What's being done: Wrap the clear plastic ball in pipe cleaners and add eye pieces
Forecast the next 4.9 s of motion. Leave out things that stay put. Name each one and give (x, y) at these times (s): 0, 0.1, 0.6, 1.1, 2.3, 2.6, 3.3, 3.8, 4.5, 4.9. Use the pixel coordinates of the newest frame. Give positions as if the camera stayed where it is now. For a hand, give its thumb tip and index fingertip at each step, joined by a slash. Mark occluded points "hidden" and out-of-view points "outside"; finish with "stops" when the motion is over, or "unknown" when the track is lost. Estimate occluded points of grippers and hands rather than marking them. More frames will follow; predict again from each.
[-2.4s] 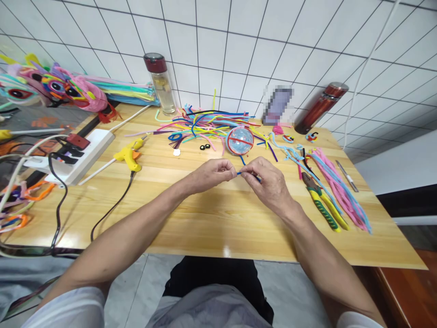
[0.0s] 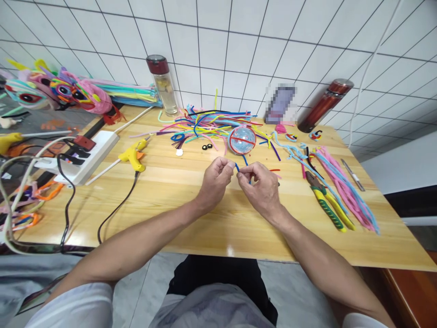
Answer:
blue pipe cleaner with coiled end: (238, 169) (238, 168) (241, 170) (242, 174) (239, 172) (242, 167) (244, 147) (260, 138) (263, 134) (259, 138)
left hand: (235, 162)/(230, 171) (236, 162)/(231, 171) (240, 169)/(234, 172) (243, 176)/(235, 178) (239, 174)/(233, 176) (242, 167)/(235, 171) (248, 152)/(240, 153) (263, 135)/(248, 143) (264, 128)/(251, 141) (262, 135)/(247, 143)
right hand: (242, 173)/(240, 176) (241, 172)/(241, 177) (244, 172)/(245, 177) (245, 172)/(247, 177) (243, 173)/(242, 176) (241, 170)/(244, 174) (246, 150)/(249, 156) (264, 137)/(261, 139) (268, 136)/(262, 137) (266, 139)/(259, 141)

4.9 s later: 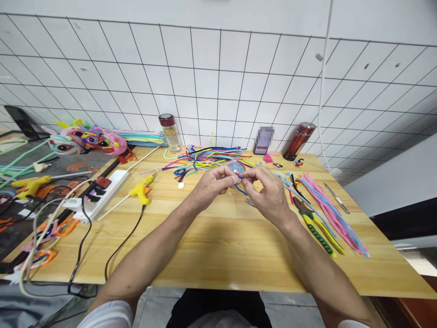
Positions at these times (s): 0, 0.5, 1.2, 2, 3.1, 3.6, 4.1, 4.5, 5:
left hand: (241, 178)/(232, 182) (241, 175)/(235, 179) (242, 178)/(233, 181) (241, 177)/(238, 181) (239, 176)/(236, 184) (242, 178)/(236, 183) (239, 175)/(236, 182) (236, 171)/(235, 177) (240, 175)/(234, 182)

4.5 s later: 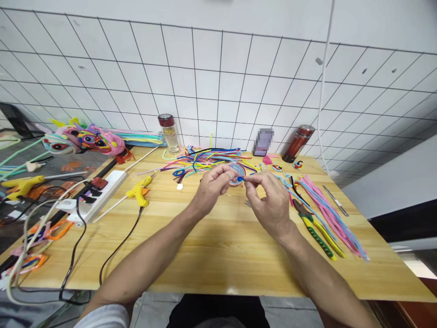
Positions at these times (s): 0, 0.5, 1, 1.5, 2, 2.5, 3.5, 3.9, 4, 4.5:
blue pipe cleaner with coiled end: (240, 179) (242, 180) (242, 179) (245, 181) (257, 181) (252, 187) (244, 183) stops
left hand: (237, 173)/(236, 179) (241, 176)/(235, 184) (241, 176)/(237, 182) (243, 182)/(243, 182) (246, 186)/(246, 177) (247, 187)/(242, 198) (243, 181)/(238, 186) (240, 180)/(239, 186) (242, 181)/(241, 186) (247, 181)/(238, 186)
right hand: (249, 181)/(243, 182) (246, 182)/(241, 184) (248, 180)/(243, 182) (249, 182)/(246, 181) (260, 179)/(261, 180) (254, 183)/(256, 185) (248, 186)/(243, 187) (245, 186)/(238, 183) (248, 184)/(242, 183) (251, 184)/(244, 184)

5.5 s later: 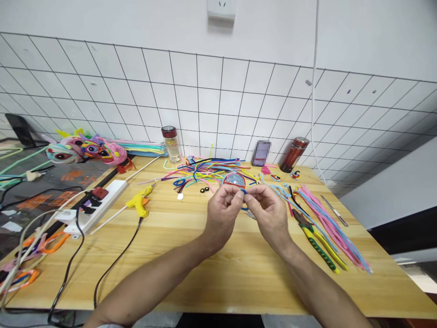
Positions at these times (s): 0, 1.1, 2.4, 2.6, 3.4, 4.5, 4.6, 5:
blue pipe cleaner with coiled end: (244, 192) (247, 195) (247, 197) (250, 191) (242, 193) (246, 190) (253, 218) (242, 210)
left hand: (247, 191)/(240, 197) (252, 201)/(243, 202) (246, 191)/(241, 193) (252, 195)/(246, 193) (241, 186)/(237, 191) (248, 191)/(240, 194) (247, 188)/(239, 193) (242, 187)/(238, 192)
right hand: (245, 195)/(246, 195) (252, 194)/(248, 198) (247, 193)/(248, 194) (253, 192)/(253, 193) (244, 195)/(238, 191) (252, 192)/(245, 191) (251, 192)/(245, 192) (244, 194)/(240, 194)

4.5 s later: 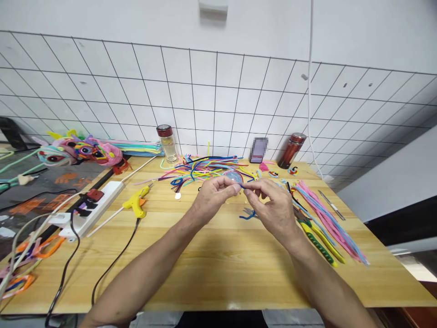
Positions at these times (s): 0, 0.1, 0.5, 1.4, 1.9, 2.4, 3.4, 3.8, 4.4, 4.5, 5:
blue pipe cleaner with coiled end: (242, 188) (250, 215) (239, 208) (251, 216) (241, 207) (246, 194) (239, 201) (241, 196) (253, 215) (249, 210) (237, 198)
left hand: (244, 188)/(236, 192) (243, 185)/(236, 190) (238, 184)/(234, 189) (245, 188)/(237, 193) (239, 185)/(236, 191) (238, 190)/(241, 195) (237, 185)/(234, 190) (233, 181)/(235, 189) (240, 186)/(238, 192) (240, 184)/(237, 190) (236, 181)/(234, 189)
right hand: (248, 189)/(242, 188) (247, 189)/(241, 189) (241, 191)/(237, 192) (247, 189)/(242, 191) (243, 190)/(240, 190) (251, 191)/(248, 191) (239, 190)/(237, 189) (241, 188)/(240, 185) (244, 190)/(242, 190) (245, 189)/(242, 188) (237, 190)/(239, 190)

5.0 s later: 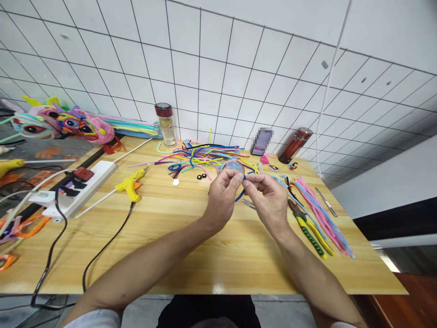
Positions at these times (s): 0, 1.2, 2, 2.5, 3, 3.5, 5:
blue pipe cleaner with coiled end: (244, 190) (230, 219) (232, 221) (232, 220) (232, 220) (229, 222) (228, 222)
left hand: (246, 172)/(240, 179) (210, 195)/(210, 195) (224, 204)/(221, 198) (225, 205)/(226, 199) (227, 205)/(227, 197) (228, 203)/(226, 196) (226, 202)/(221, 202)
right hand: (244, 181)/(245, 181) (224, 201)/(225, 202) (228, 201)/(227, 202) (228, 202)/(228, 202) (228, 202)/(226, 201) stops

